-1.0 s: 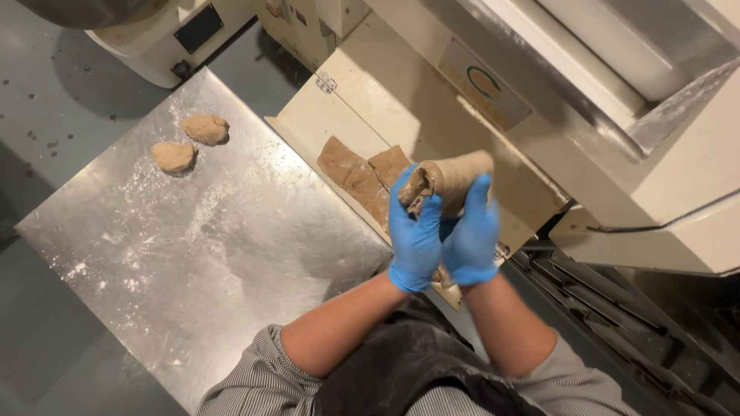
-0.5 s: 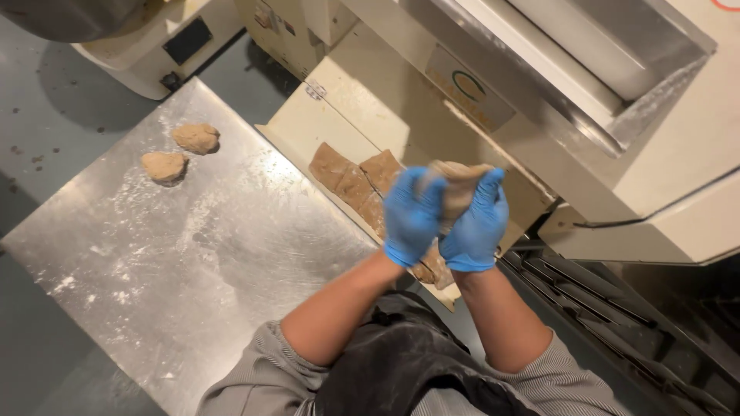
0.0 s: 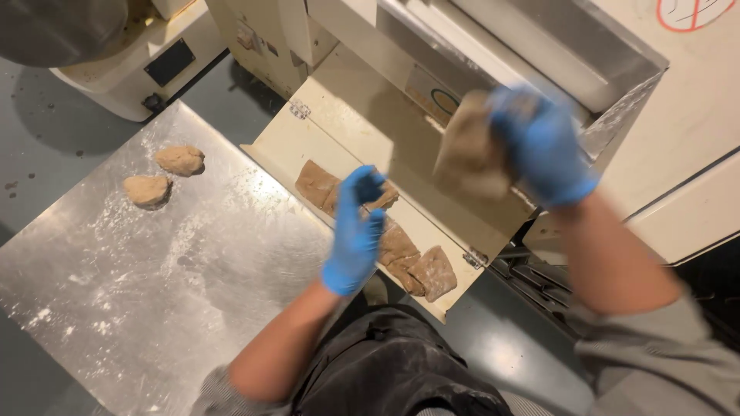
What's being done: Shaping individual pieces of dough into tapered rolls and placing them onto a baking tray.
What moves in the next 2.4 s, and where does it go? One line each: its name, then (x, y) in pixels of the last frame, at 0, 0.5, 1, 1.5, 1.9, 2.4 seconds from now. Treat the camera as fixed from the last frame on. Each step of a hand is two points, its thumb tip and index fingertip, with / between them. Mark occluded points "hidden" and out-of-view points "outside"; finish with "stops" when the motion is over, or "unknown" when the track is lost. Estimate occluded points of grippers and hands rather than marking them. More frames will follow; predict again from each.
folded brown dough piece: (476, 144) (489, 51) hidden hidden hidden hidden
flat square brown dough piece: (383, 194) (383, 194) (358, 190) (359, 189) (341, 232) (391, 352)
left hand: (382, 209)/(374, 174) (286, 268)/(281, 252) (306, 276)/(307, 264) (352, 272)/(353, 259) (338, 210)/(325, 206) (355, 268)/(378, 252)
right hand: (492, 113)/(492, 104) (509, 56)/(515, 55) (374, 199)/(386, 202) (369, 187)/(379, 195) (372, 195)/(366, 186) (435, 219)/(393, 246)

